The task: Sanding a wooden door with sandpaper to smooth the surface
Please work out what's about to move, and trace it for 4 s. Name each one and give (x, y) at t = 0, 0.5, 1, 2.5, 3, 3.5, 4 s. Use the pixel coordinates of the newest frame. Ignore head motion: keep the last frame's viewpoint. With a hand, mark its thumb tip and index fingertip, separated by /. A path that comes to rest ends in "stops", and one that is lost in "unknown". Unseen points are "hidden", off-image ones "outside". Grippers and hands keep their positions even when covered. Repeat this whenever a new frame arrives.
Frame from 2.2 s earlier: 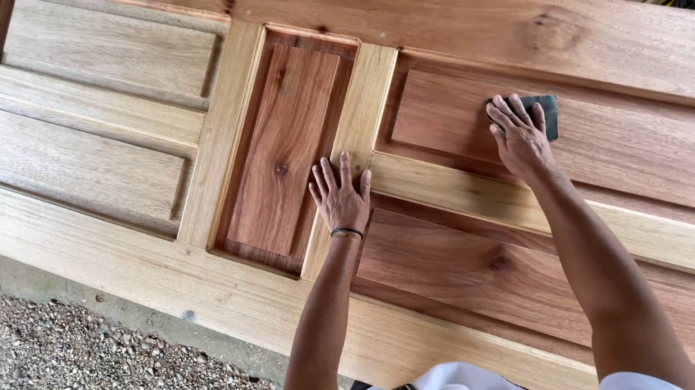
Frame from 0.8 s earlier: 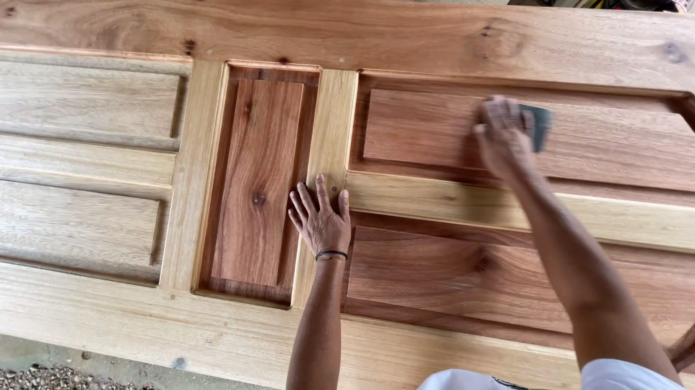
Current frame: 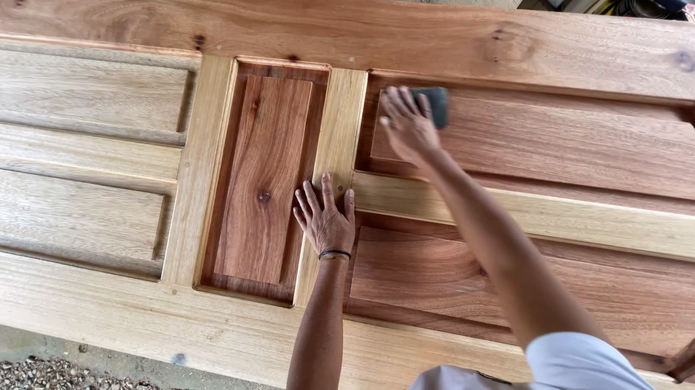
dark folded sandpaper: (424, 107) (509, 127) (477, 125) (454, 158) (544, 170) (487, 140) (409, 109)
right hand: (386, 122)/(387, 99) (459, 132)/(464, 107) (434, 133)/(433, 111) (413, 180)/(406, 162) (498, 183)/(493, 162) (445, 159)/(439, 141) (373, 132)/(366, 112)

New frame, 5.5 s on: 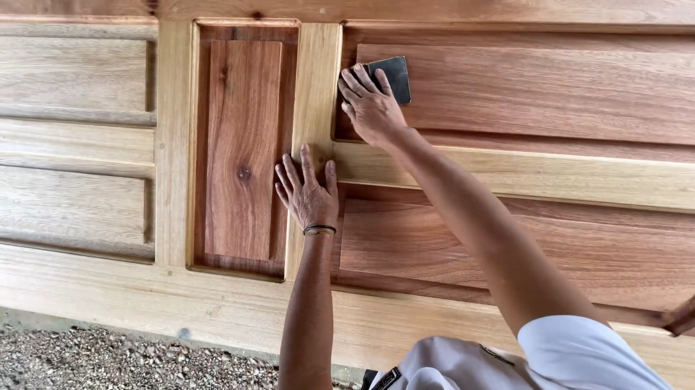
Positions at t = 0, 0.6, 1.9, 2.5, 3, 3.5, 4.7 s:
dark folded sandpaper: (386, 82) (504, 121) (659, 177) (331, 150) (345, 171) (354, 171) (341, 116)
left hand: (330, 164)/(301, 146) (329, 163)/(301, 147) (326, 161)/(297, 144) (309, 164)/(292, 134) (331, 178)/(330, 163) (354, 156)/(352, 146) (346, 101)/(339, 99)
right hand: (346, 105)/(338, 82) (453, 150)/(442, 129) (603, 163)/(598, 150) (327, 129)/(327, 133) (362, 155)/(364, 152) (365, 188)/(359, 173) (442, 158)/(446, 136)

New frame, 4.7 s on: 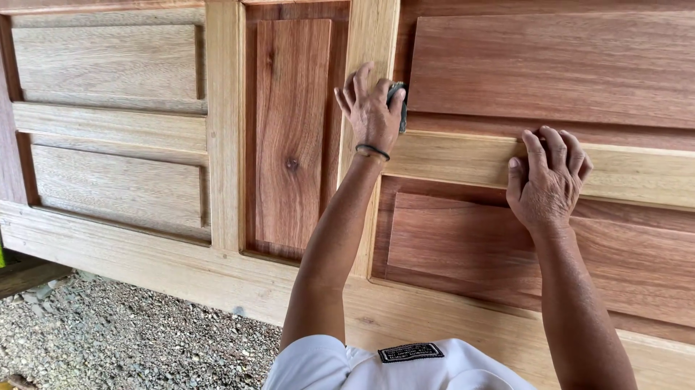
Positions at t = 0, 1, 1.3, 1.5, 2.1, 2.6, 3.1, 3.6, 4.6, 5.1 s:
dark folded sandpaper: (396, 106) (402, 39) (401, 35) (404, 33) (397, 23) (420, 90) (413, 82) (421, 35) (429, 14) (428, 11)
left hand: (403, 90)/(395, 87) (405, 39)/(403, 36) (407, 33)/(402, 34) (407, 34)/(404, 37) (398, 27)/(400, 19) (429, 99)/(418, 84) (421, 98)/(418, 66) (424, 48)/(426, 20) (426, 36)/(436, 11) (431, 38)/(432, 10)

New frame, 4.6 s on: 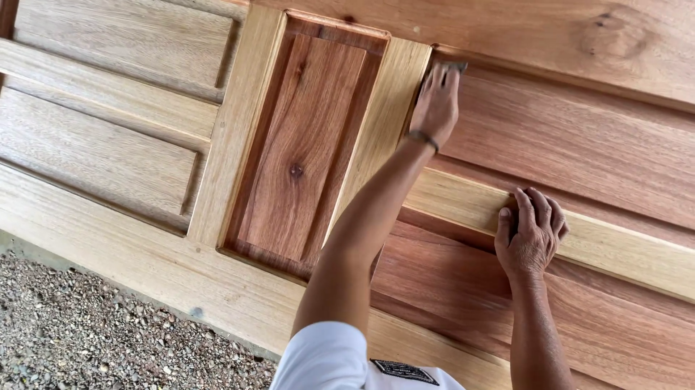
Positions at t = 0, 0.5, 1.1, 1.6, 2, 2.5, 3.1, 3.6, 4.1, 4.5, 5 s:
dark folded sandpaper: (448, 71) (448, 69) (438, 96) (445, 56) (447, 59) (427, 121) (428, 120) (431, 115) (429, 124) (433, 105) (417, 117)
left hand: (442, 89)/(455, 70) (445, 92)/(451, 69) (432, 109)/(440, 92) (442, 82)/(449, 72) (439, 79)/(448, 73) (439, 83)/(445, 70) (425, 136)/(429, 123) (423, 127)/(433, 107) (424, 135)/(429, 118) (431, 119)/(429, 104) (419, 119)/(408, 119)
right hand: (507, 210)/(515, 188) (505, 212)/(517, 191) (507, 211)/(517, 190) (507, 212)/(517, 192) (507, 214)/(518, 193) stops

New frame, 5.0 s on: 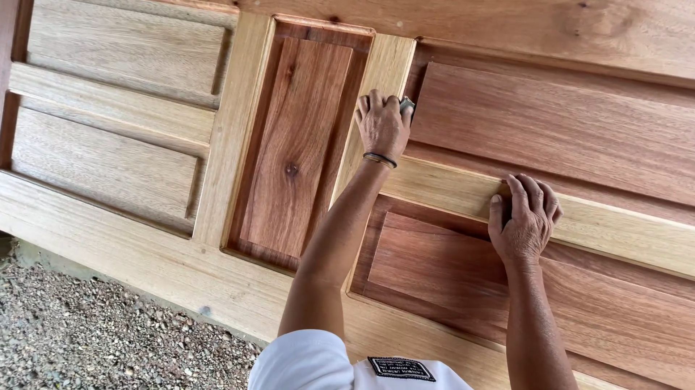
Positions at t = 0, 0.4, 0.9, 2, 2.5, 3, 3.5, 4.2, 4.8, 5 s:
dark folded sandpaper: (405, 108) (421, 50) (420, 56) (403, 114) (406, 141) (430, 140) (413, 139) (421, 141) (420, 137) (422, 131)
left hand: (407, 110)/(396, 110) (421, 59)/(416, 51) (421, 64)/(416, 60) (392, 122)/(400, 119) (411, 127)/(405, 131) (360, 168)/(358, 158) (354, 184)/(345, 160) stops
right hand: (497, 199)/(509, 179) (500, 196)/(508, 175) (500, 198)/(507, 177) (501, 197)/(509, 177) (496, 192)/(503, 174) (422, 136)/(429, 134) (401, 138)/(414, 136) (407, 144)/(420, 135) (405, 144)/(417, 130) (404, 138)/(412, 124)

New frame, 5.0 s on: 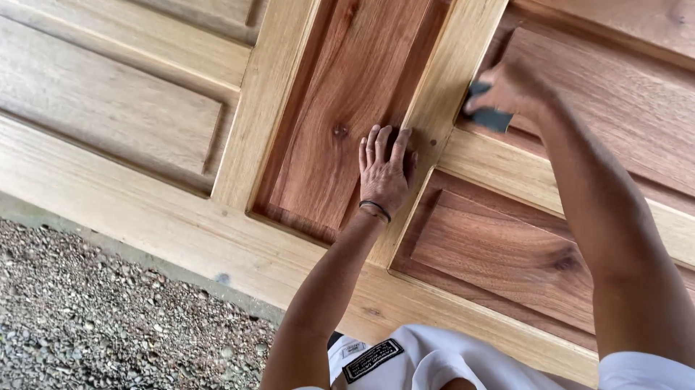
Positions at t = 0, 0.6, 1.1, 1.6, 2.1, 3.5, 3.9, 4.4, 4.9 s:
dark folded sandpaper: (489, 108) (481, 120) (484, 117) (479, 115) (514, 118) (535, 30) (538, 32) (597, 47) (596, 79)
right hand: (467, 114)/(476, 99) (462, 117)/(477, 97) (466, 118)/(485, 104) (459, 120)/(474, 105) (491, 117)/(506, 96) (521, 40)/(518, 31) (525, 38)/(523, 32) (578, 45)/(582, 51) (558, 85)/(561, 64)

